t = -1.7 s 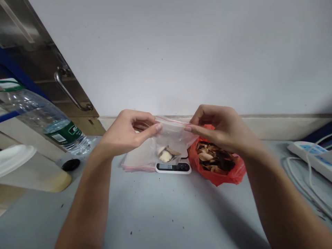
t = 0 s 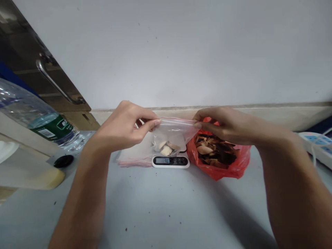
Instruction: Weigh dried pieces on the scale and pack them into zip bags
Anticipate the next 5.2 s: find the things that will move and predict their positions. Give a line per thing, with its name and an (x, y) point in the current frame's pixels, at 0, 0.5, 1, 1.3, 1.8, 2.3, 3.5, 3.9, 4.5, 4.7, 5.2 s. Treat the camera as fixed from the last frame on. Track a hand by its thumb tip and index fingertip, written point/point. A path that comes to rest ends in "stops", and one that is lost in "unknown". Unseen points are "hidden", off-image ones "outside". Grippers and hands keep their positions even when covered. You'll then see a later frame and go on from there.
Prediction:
clear zip bag with pale dried pieces: (173, 138) (213, 136) (267, 117) (258, 157) stops
handful of dark and tan dried peel: hidden hidden hidden hidden hidden hidden (191, 120) (165, 138) (169, 137) (169, 138) (172, 140)
left hand: (158, 123)/(156, 134) (198, 114)/(198, 123) (216, 147)/(216, 157) (211, 150)/(211, 156) (200, 148)/(200, 154) (198, 148)/(200, 156) (156, 138)/(155, 135) (145, 142)/(145, 136) (146, 143)/(147, 135) (148, 144)/(148, 136) (147, 146)/(148, 136)
right hand: (195, 126)/(199, 132) (198, 139)/(186, 130) (278, 135)/(249, 122) (248, 155)/(235, 132) (206, 153)/(206, 147) (213, 152)/(206, 142) (188, 118)/(180, 115) (166, 133)/(160, 135) (170, 128)/(165, 132) (169, 127)/(165, 130) (166, 128)/(165, 125)

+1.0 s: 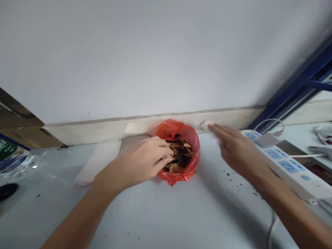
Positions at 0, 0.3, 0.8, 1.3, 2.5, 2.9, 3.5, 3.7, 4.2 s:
clear zip bag with pale dried pieces: (202, 126) (199, 162) stops
handful of dark and tan dried peel: hidden hidden hidden hidden (127, 138) (122, 153) (124, 151) (123, 152) (123, 156)
left hand: (168, 156)/(170, 165) (163, 160)/(166, 165) (152, 160)/(155, 165) (150, 160)/(155, 166) (113, 153)/(117, 149) (105, 158)/(110, 149) (106, 159)/(112, 148) (108, 160)/(114, 149) (107, 162)/(113, 150)
right hand: (219, 139)/(201, 128) (200, 158)/(192, 138) (168, 160)/(170, 154) (175, 158)/(171, 149) (141, 131)/(136, 128) (130, 145)/(126, 147) (134, 139)/(130, 144) (132, 139)/(129, 141) (129, 140)/(127, 138)

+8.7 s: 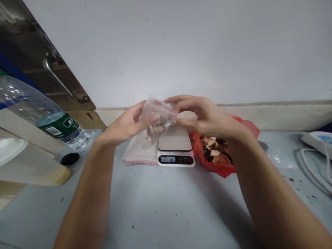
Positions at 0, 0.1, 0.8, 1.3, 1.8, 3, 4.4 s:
clear zip bag for dark dried pieces: (157, 120) (159, 126) (176, 123) (176, 128) (175, 132) (176, 129) (265, 122)
handful of dark and tan dried peel: (156, 130) (156, 132) (171, 131) (170, 136) (170, 142) (170, 139) hidden
left hand: (168, 118)/(165, 109) (165, 106)/(164, 108) (168, 125)/(163, 111) (173, 115)/(167, 113) (169, 113)/(165, 120) (160, 115)/(155, 121) (237, 140)/(235, 149)
right hand: (173, 121)/(168, 122) (170, 121)/(173, 123) (183, 116)/(200, 111) (185, 119)/(199, 115) (184, 122)/(188, 116) (188, 115)/(199, 118) (294, 139)/(265, 120)

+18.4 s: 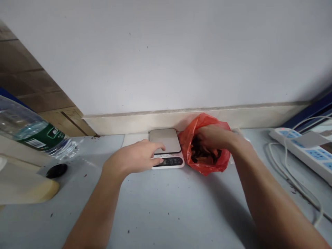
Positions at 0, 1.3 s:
handful of brown dried peel: (202, 145) (163, 141)
left hand: (160, 158)/(161, 153) (142, 148)/(143, 142)
right hand: (204, 142)/(195, 147) (164, 138)/(160, 141)

